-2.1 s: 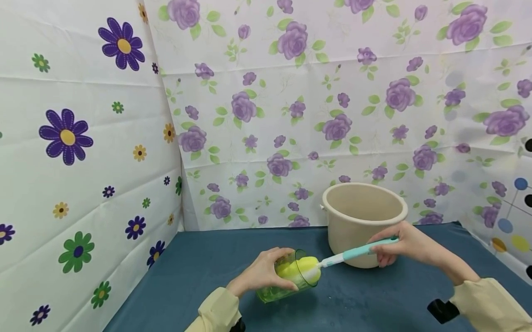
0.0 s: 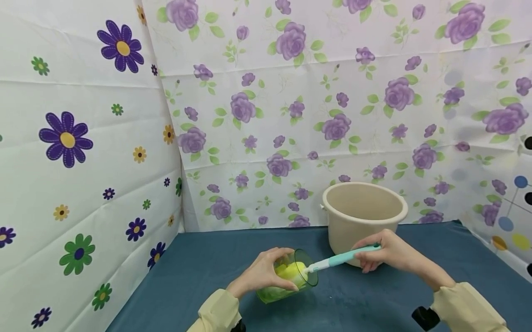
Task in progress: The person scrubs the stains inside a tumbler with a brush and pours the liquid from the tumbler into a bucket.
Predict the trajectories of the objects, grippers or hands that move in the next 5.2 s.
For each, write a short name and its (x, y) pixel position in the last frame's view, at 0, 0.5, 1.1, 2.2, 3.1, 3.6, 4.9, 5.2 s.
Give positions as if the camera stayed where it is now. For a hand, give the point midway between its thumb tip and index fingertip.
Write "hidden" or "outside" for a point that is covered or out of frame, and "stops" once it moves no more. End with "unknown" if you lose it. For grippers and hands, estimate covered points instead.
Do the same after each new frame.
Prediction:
yellow sponge brush with teal handle: (322, 265) (327, 266) (332, 263) (337, 262) (338, 256) stops
right hand: (349, 251) (356, 251) (361, 249) (367, 246) (367, 242) (366, 243) (369, 243) (370, 241)

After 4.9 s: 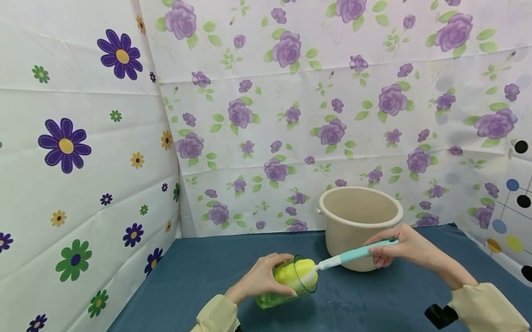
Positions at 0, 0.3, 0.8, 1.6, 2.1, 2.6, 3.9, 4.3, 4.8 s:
yellow sponge brush with teal handle: (333, 262) (335, 260) (337, 265) (338, 259) (336, 268) (324, 271) (315, 274) (315, 269) (319, 271)
right hand: (364, 245) (366, 244) (368, 247) (368, 244) (366, 250) (352, 255) (341, 259) (341, 255) (345, 256)

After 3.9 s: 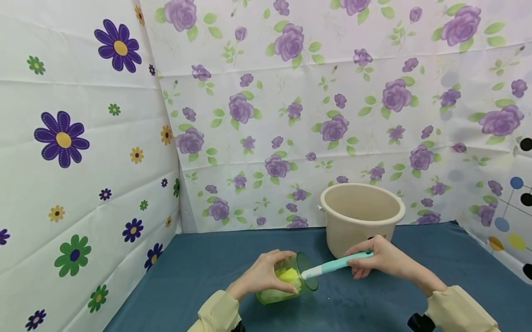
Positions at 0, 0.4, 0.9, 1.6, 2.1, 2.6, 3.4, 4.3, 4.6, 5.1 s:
yellow sponge brush with teal handle: (316, 271) (316, 266) (320, 269) (325, 264) (326, 264) (329, 260) (332, 260) (337, 264) (335, 263) (337, 255)
right hand: (343, 257) (343, 253) (347, 254) (353, 250) (355, 249) (359, 246) (362, 245) (367, 247) (366, 245) (368, 241)

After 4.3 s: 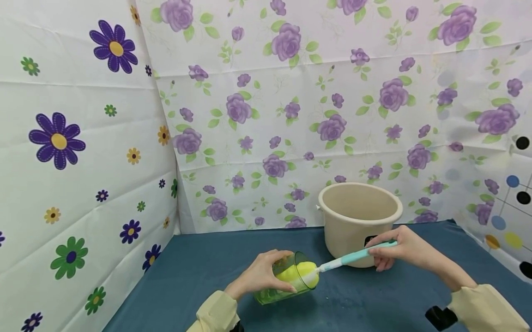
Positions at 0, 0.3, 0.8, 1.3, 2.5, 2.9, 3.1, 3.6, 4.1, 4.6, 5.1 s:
yellow sponge brush with teal handle: (335, 264) (333, 263) (335, 254) (338, 262) (321, 264) (320, 265) (320, 269) (320, 263) (322, 268) (323, 262) (325, 268)
right hand: (364, 247) (363, 245) (366, 240) (369, 245) (350, 249) (347, 251) (347, 253) (349, 248) (350, 252) (352, 247) (353, 252)

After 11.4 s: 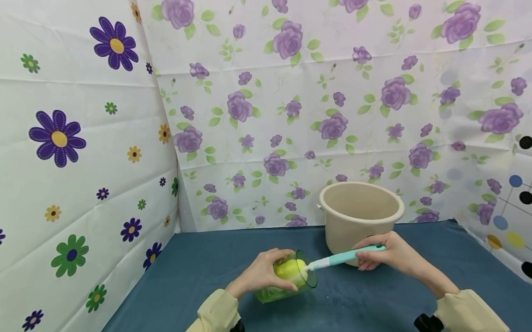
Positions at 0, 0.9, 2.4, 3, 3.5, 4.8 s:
yellow sponge brush with teal handle: (322, 263) (327, 260) (332, 264) (332, 256) (336, 263) (327, 264)
right hand: (351, 249) (357, 246) (362, 247) (362, 240) (366, 248) (356, 246)

